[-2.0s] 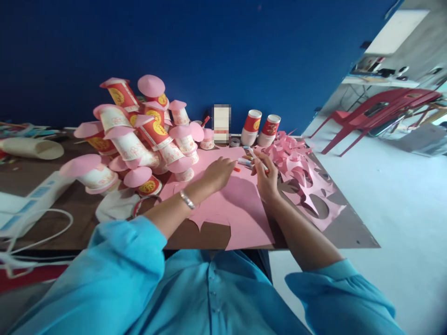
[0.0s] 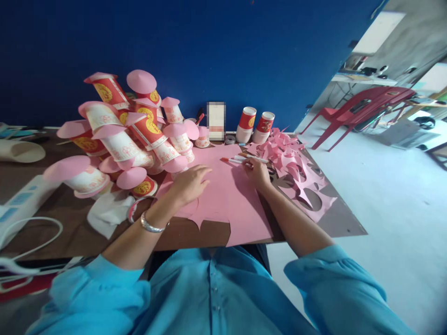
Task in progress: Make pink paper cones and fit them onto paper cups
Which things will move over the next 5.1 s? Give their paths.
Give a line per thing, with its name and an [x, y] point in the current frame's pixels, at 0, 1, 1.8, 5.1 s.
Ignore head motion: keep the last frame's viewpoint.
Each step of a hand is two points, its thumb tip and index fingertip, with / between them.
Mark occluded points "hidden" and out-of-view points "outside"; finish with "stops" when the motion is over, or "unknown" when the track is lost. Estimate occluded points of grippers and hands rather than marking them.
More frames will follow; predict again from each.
black-handled scissors: hidden [262, 170] [276, 176] [221, 179]
pink paper sheet with traced circles: [222, 197] [216, 197] [216, 203] [195, 173]
left hand: [206, 180]/[212, 170] [198, 228]/[203, 219] [192, 231]/[199, 225] [201, 175]/[205, 171]
right hand: [243, 166]/[240, 165] [272, 172]/[268, 167] [268, 182]/[272, 168] [217, 188]/[213, 187]

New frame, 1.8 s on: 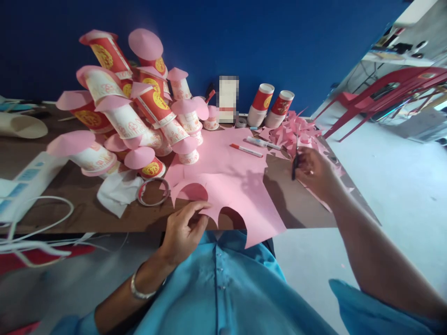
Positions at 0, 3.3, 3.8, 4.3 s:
black-handled scissors: [296, 160] [235, 163] stops
pink paper sheet with traced circles: [227, 186] [206, 154] stops
left hand: [203, 213]/[210, 208] [212, 157]/[216, 153] [211, 161]/[215, 155] [212, 156]/[217, 154]
right hand: [284, 166]/[289, 152] [231, 170]/[224, 170] stops

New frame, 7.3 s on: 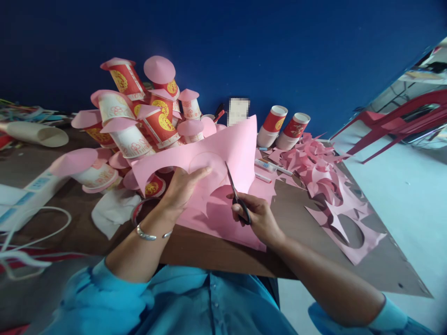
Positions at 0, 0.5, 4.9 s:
right hand: [230, 203]/[226, 200] [231, 203]/[226, 201] [227, 213]/[222, 206]

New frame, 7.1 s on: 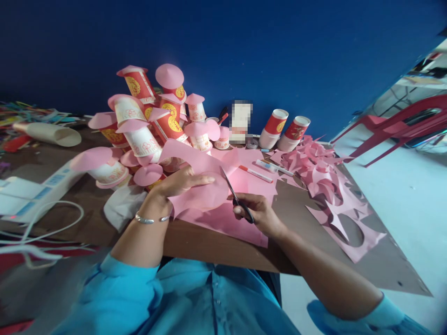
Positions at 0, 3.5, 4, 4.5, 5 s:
black-handled scissors: [235, 195] [257, 169] [279, 162] [269, 166] [264, 170]
pink paper sheet with traced circles: [197, 172] [202, 180] [251, 171] [243, 175] [236, 173]
left hand: [214, 179]/[197, 187] [226, 195]/[219, 194] [247, 169]/[249, 173] [244, 185]/[242, 185] [236, 181]/[230, 190]
right hand: [231, 211]/[225, 202] [247, 184]/[247, 168] [266, 164]/[267, 160] [256, 170]/[260, 164] [251, 176]/[258, 170]

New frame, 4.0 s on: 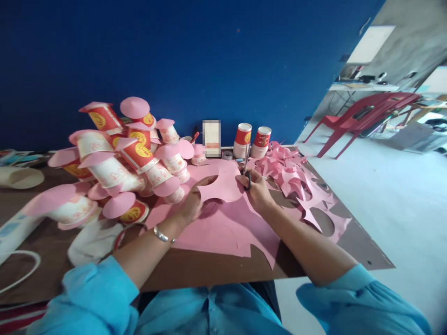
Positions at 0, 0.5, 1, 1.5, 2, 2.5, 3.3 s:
black-handled scissors: [247, 171] [239, 177] [235, 181] [238, 181] [237, 182] [238, 197] [232, 204]
pink paper sheet with traced circles: [223, 184] [218, 189] [211, 188] [208, 180] [200, 177] [202, 178] [204, 179]
left hand: [218, 183]/[224, 185] [219, 198]/[220, 198] [212, 196]/[207, 206] [218, 189]/[202, 204] [211, 185]/[196, 204] unknown
right hand: [234, 176]/[238, 171] [227, 183]/[232, 175] [223, 188]/[230, 182] [227, 185]/[233, 178] [228, 185]/[229, 181] [231, 207]/[233, 202] [225, 214]/[227, 211]

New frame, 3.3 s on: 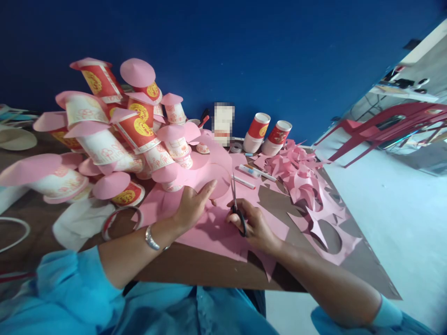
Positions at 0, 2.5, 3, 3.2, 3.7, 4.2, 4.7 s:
pink paper sheet with traced circles: [208, 171] hidden hidden [216, 177] [216, 176] [214, 176] [212, 175]

